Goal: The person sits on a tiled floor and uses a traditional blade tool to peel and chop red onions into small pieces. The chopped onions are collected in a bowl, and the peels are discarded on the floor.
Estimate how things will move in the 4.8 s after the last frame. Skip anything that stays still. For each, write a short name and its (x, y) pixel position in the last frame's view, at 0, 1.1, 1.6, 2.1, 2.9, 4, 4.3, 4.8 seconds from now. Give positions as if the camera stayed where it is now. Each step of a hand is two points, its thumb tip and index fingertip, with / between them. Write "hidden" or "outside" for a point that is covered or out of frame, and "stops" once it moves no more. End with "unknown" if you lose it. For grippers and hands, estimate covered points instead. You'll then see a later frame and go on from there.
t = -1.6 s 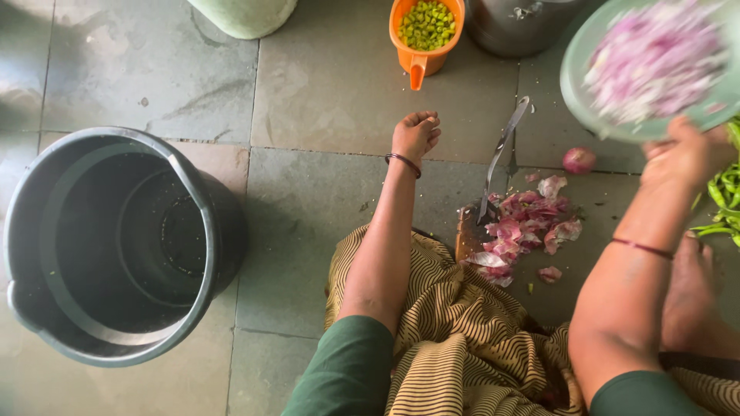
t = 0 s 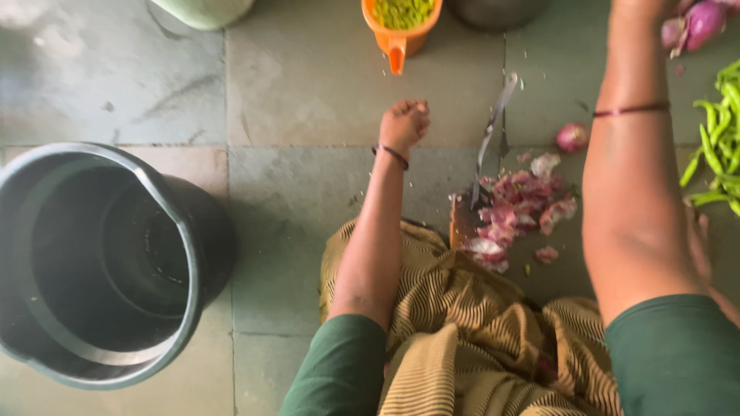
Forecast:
tall steel pot: (499, 12) hidden hidden hidden (564, 12) (532, 40) stops
red onion: (571, 138) (571, 138) (559, 152) (566, 157) (566, 157) (566, 157) (558, 155) (547, 151)
left hand: (423, 106)/(427, 105) (404, 144)/(398, 108) (407, 133)/(390, 106) (417, 111)/(411, 103) (416, 113)/(411, 106) (417, 117)/(413, 109) (433, 125)/(430, 117) (456, 149)/(452, 142)

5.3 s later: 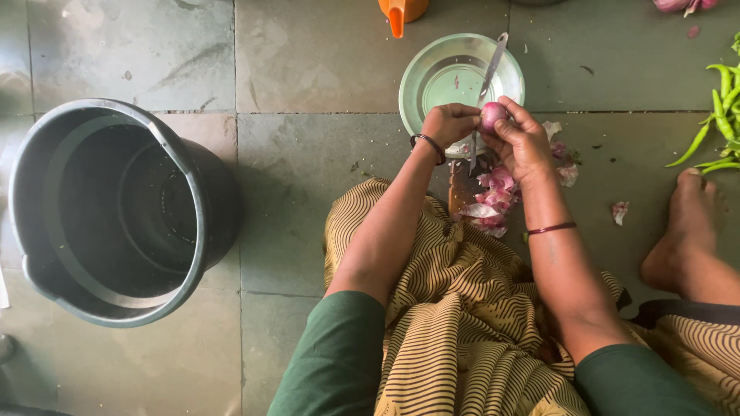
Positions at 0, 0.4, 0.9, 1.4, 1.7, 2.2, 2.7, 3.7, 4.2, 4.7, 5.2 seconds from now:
red onion: (494, 116) (489, 119) (491, 108) (549, 100) (500, 111) (495, 104) (530, 93) (479, 105) (460, 78) (469, 80) (487, 96)
red onion half: hidden hidden hidden hidden hidden hidden hidden hidden (575, 81) (588, 96) (588, 96)
left hand: (477, 118)/(478, 114) (477, 120)/(478, 118) (481, 113)/(475, 111) (500, 178)/(513, 164) (472, 116)/(472, 108) (475, 110)/(472, 107) (482, 144)/(488, 139) (476, 114)/(467, 96) (458, 86)/(449, 77) (460, 84)/(460, 76) (474, 92)/(480, 86)
right hand: (498, 123)/(501, 101) (484, 130)/(493, 105) (480, 122)/(491, 91) (543, 104)/(555, 95) (492, 119)/(502, 91) (485, 119)/(492, 94) (516, 100)/(543, 76) (489, 109)/(491, 92) (560, 78)/(582, 65) (502, 174)/(485, 158) (516, 139)/(509, 129)

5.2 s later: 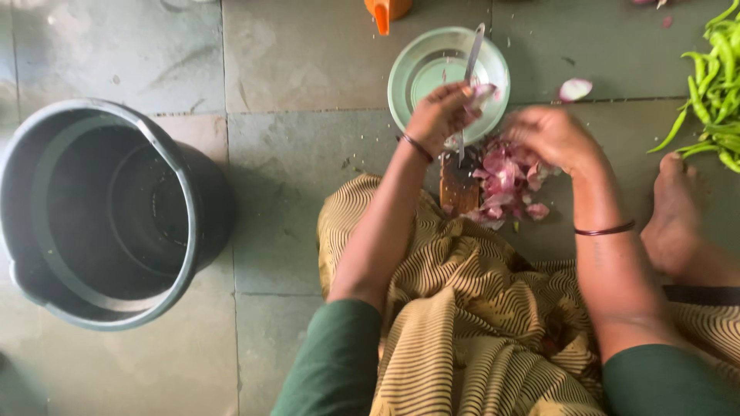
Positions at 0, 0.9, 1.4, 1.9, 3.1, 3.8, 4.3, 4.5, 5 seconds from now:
red onion: (479, 95) (505, 98) (502, 102) (502, 96) (508, 111) (527, 113) (519, 120) (522, 117) (524, 111)
left hand: (465, 93)/(470, 88) (486, 107)/(485, 101) (483, 106)/(484, 101) (482, 104)/(483, 101) (481, 103)/(478, 105) (515, 140)/(512, 133) (498, 120)/(505, 115) (507, 121)/(509, 113) (508, 110)/(510, 110)
right hand: (507, 138)/(499, 129) (515, 97)/(513, 83) (514, 98)/(510, 86) (510, 97)/(509, 80) (520, 121)/(513, 90) (536, 129)/(534, 91) (528, 136)/(518, 102) (526, 132)/(522, 100) (520, 126)/(522, 96)

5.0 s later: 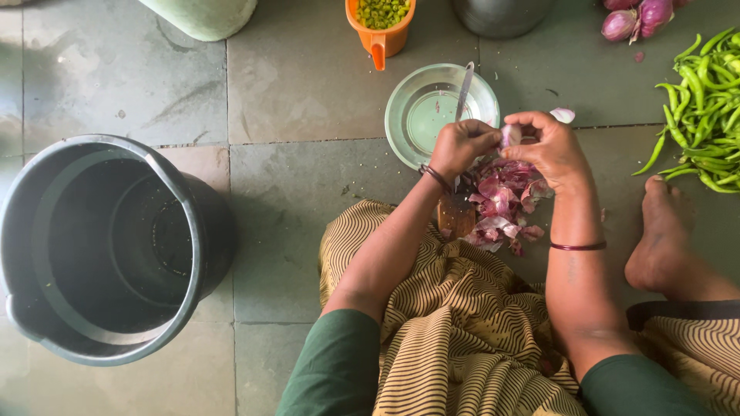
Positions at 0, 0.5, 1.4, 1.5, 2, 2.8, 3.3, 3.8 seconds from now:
red onion: (510, 136) (495, 121) (512, 139) (514, 138) (513, 140) (513, 142) (513, 144) (530, 136)
left hand: (495, 135)/(496, 136) (474, 115)/(477, 118) (500, 143)/(499, 134) (500, 143)/(497, 136) (495, 138)/(495, 130) (509, 161)/(508, 130) (505, 163)/(506, 137) (520, 180)/(512, 169)
right hand: (507, 150)/(507, 122) (497, 136)/(499, 104) (518, 142)/(511, 128) (520, 139)/(513, 125) (519, 140)/(511, 127) (526, 145)/(519, 126) (528, 147)/(511, 123) (551, 136)/(528, 118)

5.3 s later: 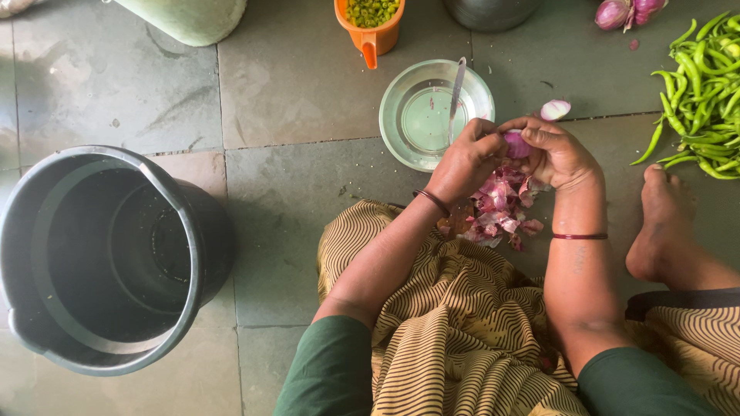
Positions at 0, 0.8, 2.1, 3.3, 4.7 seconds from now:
red onion: (516, 144) (515, 142) (589, 97) (454, 131) (444, 135)
left hand: (502, 162)/(503, 146) (506, 162)/(504, 137) (519, 203)/(534, 176) (452, 130)/(446, 123) (436, 123)/(440, 128)
right hand: (529, 131)/(507, 130) (532, 125)/(511, 126) (618, 85)/(596, 90) (457, 128)/(457, 125) (440, 128)/(445, 119)

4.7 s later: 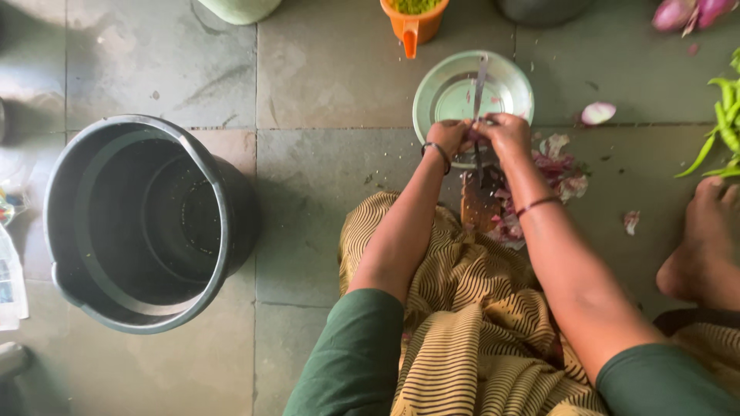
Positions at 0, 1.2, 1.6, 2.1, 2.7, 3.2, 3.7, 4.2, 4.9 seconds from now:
red onion: (476, 129) (487, 135) (489, 124) (487, 130) (491, 122) (479, 105) (479, 124) (481, 126) (483, 117)
left hand: (470, 117)/(472, 122) (461, 134)/(454, 118) (476, 126)/(475, 126) (473, 128)/(474, 129) (475, 127)/(475, 126) (468, 109)/(464, 99) (477, 129)/(472, 129) (473, 128)/(474, 128) (468, 119)/(468, 118)
right hand: (475, 123)/(480, 113) (491, 140)/(490, 121) (489, 127)/(489, 111) (489, 128)/(485, 113) (493, 125)/(489, 112) (486, 109)/(483, 92) (486, 128)/(480, 120) (489, 130)/(487, 118) (491, 123)/(491, 113)

